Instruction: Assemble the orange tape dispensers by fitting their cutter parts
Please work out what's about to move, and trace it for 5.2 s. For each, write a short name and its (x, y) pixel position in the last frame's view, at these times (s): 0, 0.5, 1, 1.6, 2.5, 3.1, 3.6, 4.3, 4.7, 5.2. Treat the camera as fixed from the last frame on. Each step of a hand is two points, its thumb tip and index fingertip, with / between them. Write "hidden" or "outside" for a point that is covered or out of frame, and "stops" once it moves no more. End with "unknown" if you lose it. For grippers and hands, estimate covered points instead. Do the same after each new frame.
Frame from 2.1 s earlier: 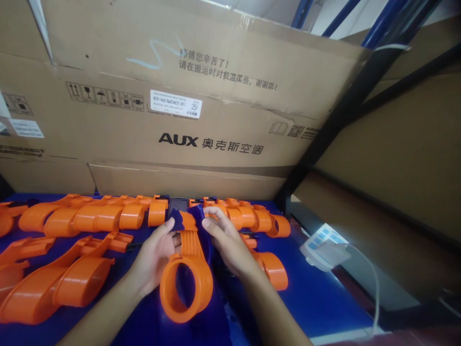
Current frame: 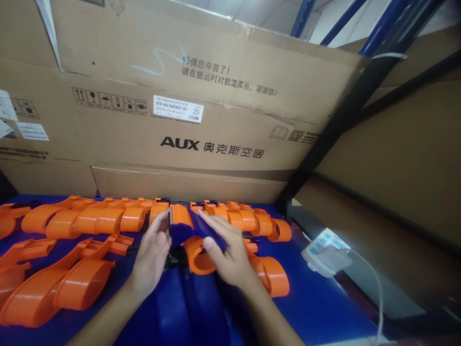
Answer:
orange tape dispenser: (192, 240) (181, 231) (287, 259) (310, 282) (305, 282) (301, 282) stops
orange tape dispenser: (234, 217) (234, 217) (234, 217) (234, 217) (231, 214) (231, 205) (216, 205) (168, 244) (168, 247) (169, 248)
blue plastic side plate: (201, 226) (178, 213) hidden hidden hidden hidden hidden hidden hidden hidden
left hand: (165, 229)/(172, 210) (157, 210)/(159, 218) (183, 227)/(189, 223) (195, 240)/(194, 241) (196, 240)/(195, 243) (194, 239)/(194, 242) (184, 224)/(186, 212) (168, 212)/(176, 225) (169, 213)/(177, 228) (168, 213)/(175, 229)
right hand: (202, 239)/(197, 214) (189, 262)/(195, 222) (309, 262)/(305, 262) (305, 266)/(320, 289) (232, 229)/(223, 213) (238, 218)/(230, 196) (223, 225)/(211, 191) (204, 255)/(198, 263) (197, 261)/(198, 265) (198, 261)/(197, 263)

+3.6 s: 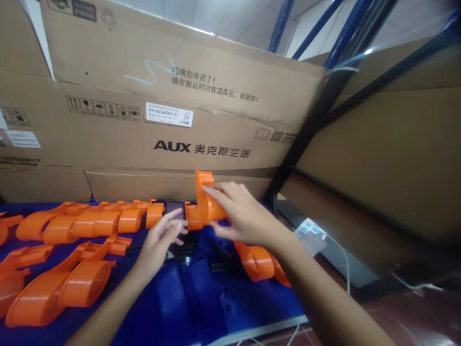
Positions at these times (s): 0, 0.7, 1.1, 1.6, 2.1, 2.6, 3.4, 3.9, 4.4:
orange tape dispenser: (207, 201) (166, 238) (167, 241) (167, 242) (169, 244) (172, 249) (177, 256) stops
serrated metal blade: hidden hidden hidden hidden (194, 215) (197, 206) (200, 207) (197, 208) (195, 208)
left hand: (180, 221)/(181, 210) (165, 210)/(173, 222) (166, 211)/(173, 225) (165, 212)/(171, 225) (170, 212)/(174, 227) (172, 216)/(176, 227) (178, 218)/(181, 222) (176, 215)/(180, 225) (178, 217)/(179, 225)
right hand: (215, 219)/(203, 189) (199, 248)/(194, 256) (194, 255)/(194, 259) (194, 254)/(193, 256) (202, 212)/(200, 215) (205, 209)/(206, 208) (207, 207)/(208, 204) (205, 208)/(206, 205) (203, 210)/(204, 207)

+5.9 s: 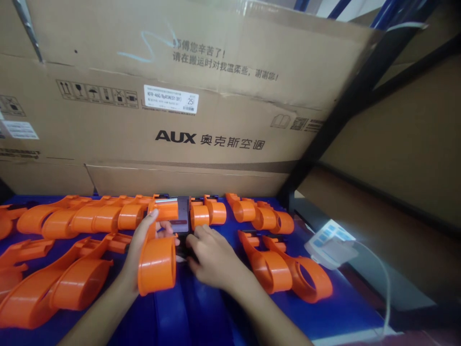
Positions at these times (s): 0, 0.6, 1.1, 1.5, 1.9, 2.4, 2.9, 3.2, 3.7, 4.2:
orange tape dispenser: (158, 255) (180, 267) (185, 274) (180, 274) (170, 263) (171, 263) (181, 273) stops
serrated metal blade: (166, 200) (178, 210) hidden hidden hidden hidden hidden hidden hidden hidden
black cutter cover: hidden (196, 216) (190, 219) (187, 220) (173, 211) (174, 210) (181, 219) (179, 218) (177, 216) (176, 215)
small blue plastic piece: hidden hidden hidden hidden hidden (210, 233) (202, 221) (201, 217) (193, 222) (188, 219)
left hand: (159, 210)/(169, 229) (184, 226)/(183, 222) (191, 233)/(191, 219) (187, 235)/(188, 223) (177, 226)/(173, 222) (178, 224)/(174, 222) (186, 225)/(184, 221) (184, 223)/(182, 220) stops
right hand: (194, 254)/(192, 249) (201, 223)/(198, 211) (198, 227)/(192, 217) (197, 227)/(191, 213) (207, 244)/(207, 245) (211, 233)/(209, 236) (200, 218)/(205, 215) (203, 218)/(208, 214) (196, 228)/(192, 219) (198, 229)/(190, 214)

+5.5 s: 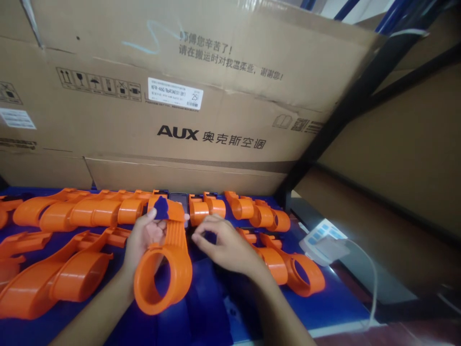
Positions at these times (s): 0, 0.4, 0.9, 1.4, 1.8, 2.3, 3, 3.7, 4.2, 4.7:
orange tape dispenser: (165, 264) (156, 257) (170, 272) (177, 259) (199, 244) (200, 237) (191, 239) (170, 217) (168, 219) (198, 265)
small blue plastic piece: (161, 208) (145, 203) (171, 214) (173, 211) (178, 215) (176, 216) (174, 218) hidden hidden hidden
blue plastic side plate: hidden hidden (202, 226) (197, 222) (206, 210) (201, 214) (199, 219) (187, 229) stops
left hand: (162, 207)/(179, 205) (141, 202)/(167, 201) (165, 213)/(183, 211) (170, 211)/(183, 206) (176, 216)/(176, 205) (178, 218)/(174, 203) (172, 220)/(171, 199) (177, 222)/(164, 204) (173, 219)/(164, 203) (162, 229)/(173, 213)
right hand: (192, 234)/(195, 241) (178, 256)/(184, 256) (209, 208)/(214, 220) (199, 211)/(195, 202) (208, 214)/(206, 200) (201, 221)/(197, 207) (197, 230)/(195, 203) (188, 241)/(186, 213) (187, 243)/(186, 212) (202, 226)/(186, 232)

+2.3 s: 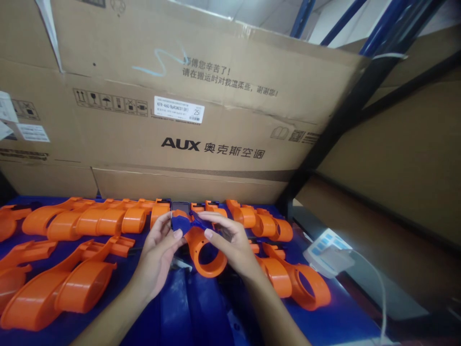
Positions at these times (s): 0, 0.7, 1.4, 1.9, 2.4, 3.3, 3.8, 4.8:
orange tape dispenser: (203, 246) (195, 248) (175, 227) (173, 228) (203, 274) (229, 199) (242, 205) (236, 213)
blue plastic side plate: (204, 223) (202, 228) (190, 238) (187, 239) (188, 236) hidden hidden hidden
left hand: (181, 227)/(177, 212) (176, 229)/(174, 208) (180, 231)/(168, 213) (177, 228)/(168, 212) (167, 238)/(176, 222) (156, 209)/(168, 203) (156, 212)/(170, 224) (156, 214)/(169, 229)
right hand: (204, 231)/(200, 216) (200, 240)/(198, 212) (191, 250)/(190, 222) (190, 252)/(190, 221) (205, 235)/(189, 242) (229, 209)/(245, 192) (240, 204)/(250, 195) (233, 212)/(241, 203)

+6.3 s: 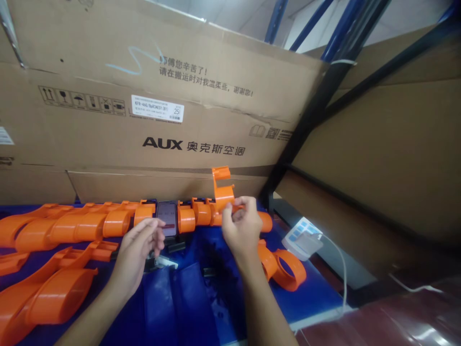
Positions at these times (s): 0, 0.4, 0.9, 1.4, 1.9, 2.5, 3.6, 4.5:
orange tape dispenser: (224, 191) (148, 237) (141, 249) (138, 248) (151, 252) (155, 257) (151, 264) (155, 260)
serrated metal blade: hidden hidden hidden hidden (179, 224) (191, 217) (189, 212) (182, 207)
left hand: (158, 221)/(163, 220) (148, 213)/(157, 207) (146, 215)/(153, 225) (144, 213)/(150, 223) (161, 220)/(162, 219) (167, 222)/(173, 222) (162, 220)/(161, 219) (162, 218)/(163, 218)
right hand: (228, 206)/(232, 205) (169, 259)/(171, 259) (184, 256)/(182, 260) (183, 258)/(179, 261) (188, 222)/(188, 227) (189, 217)/(191, 220) (195, 213)/(194, 210) (197, 213)/(193, 207)

